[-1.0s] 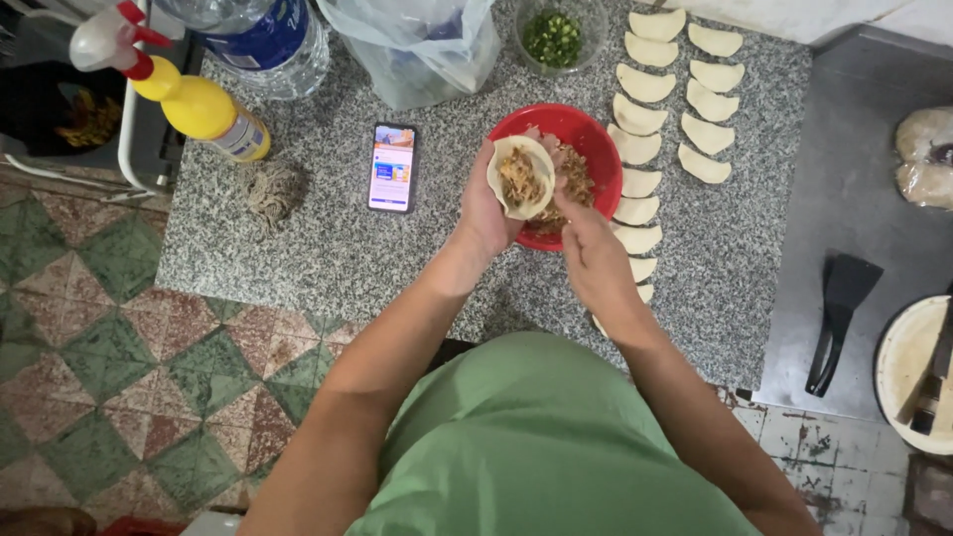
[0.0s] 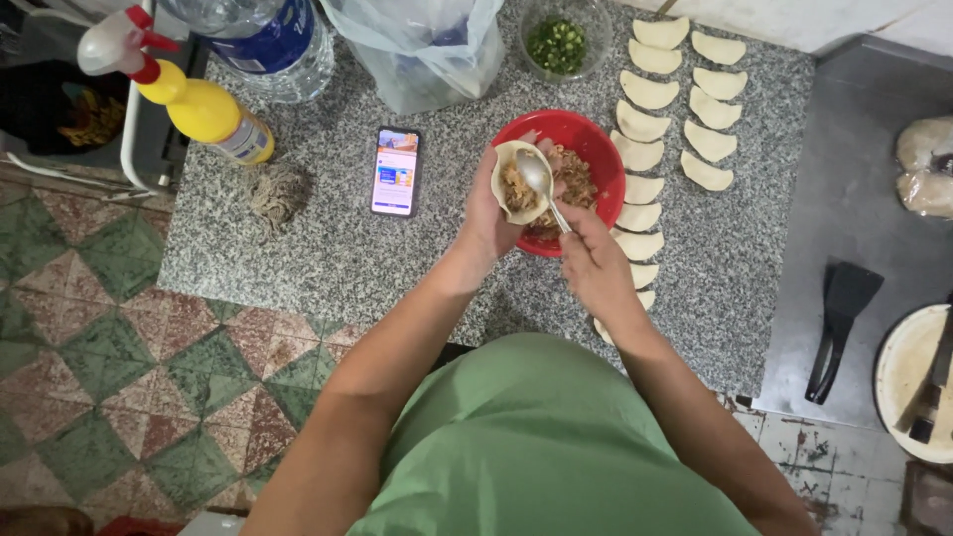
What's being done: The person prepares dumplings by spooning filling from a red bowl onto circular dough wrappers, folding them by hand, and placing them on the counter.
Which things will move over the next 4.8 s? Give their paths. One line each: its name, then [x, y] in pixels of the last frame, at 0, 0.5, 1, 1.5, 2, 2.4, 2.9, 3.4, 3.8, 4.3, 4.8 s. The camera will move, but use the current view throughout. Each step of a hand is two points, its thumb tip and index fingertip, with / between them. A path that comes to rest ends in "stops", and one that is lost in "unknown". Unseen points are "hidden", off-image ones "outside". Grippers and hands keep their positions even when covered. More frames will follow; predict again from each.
filled dough dumpling wrapper: [520, 183] [503, 183] [499, 214] [575, 244] [657, 273] [715, 312] [751, 337] [764, 354] [767, 367] [769, 381] [760, 383]
metal spoon: [542, 188] [558, 200] [564, 208] [566, 221] [567, 233] stops
left hand: [486, 146]/[530, 132] [469, 146]/[513, 131] [456, 179]/[509, 165] [556, 195]/[577, 208] [646, 259]/[652, 247] [716, 310]/[731, 294] [762, 335]/[772, 328] [785, 349]/[796, 344] [786, 365]/[792, 358] [780, 373]/[775, 357] [759, 374]/[759, 357]
right hand: [573, 234]/[558, 206] [589, 238]/[574, 211] [571, 221]/[575, 208] [608, 233]/[605, 235] [661, 285]/[665, 281] [701, 307]/[699, 290] [759, 337]/[752, 316] [774, 351]/[766, 346] [775, 362]/[765, 361] [781, 377]/[768, 379] [773, 375]/[764, 371]

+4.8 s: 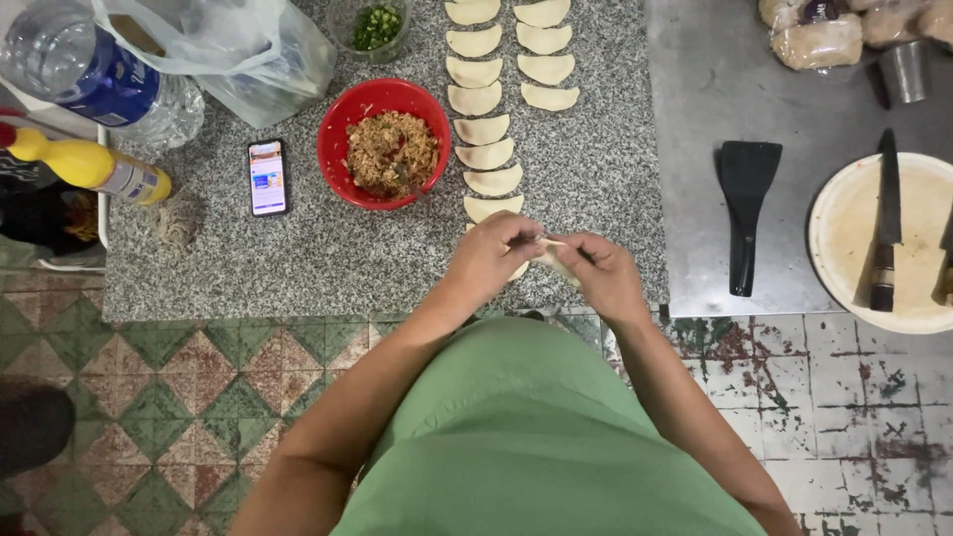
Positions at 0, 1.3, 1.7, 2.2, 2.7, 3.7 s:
filled dough dumpling wrapper: [549, 258] [540, 268] [540, 260] [546, 243] [534, 227] [550, 128]
left hand: [542, 248]/[540, 233] [541, 247]/[549, 228] [540, 236]/[546, 200] [533, 249]/[533, 238] [517, 234]/[513, 217] [381, 284]/[388, 272]
right hand: [557, 246]/[554, 246] [542, 247]/[545, 260] [546, 235]/[546, 250] [551, 217]/[550, 223] [563, 208]/[559, 203] [560, 115]/[572, 113]

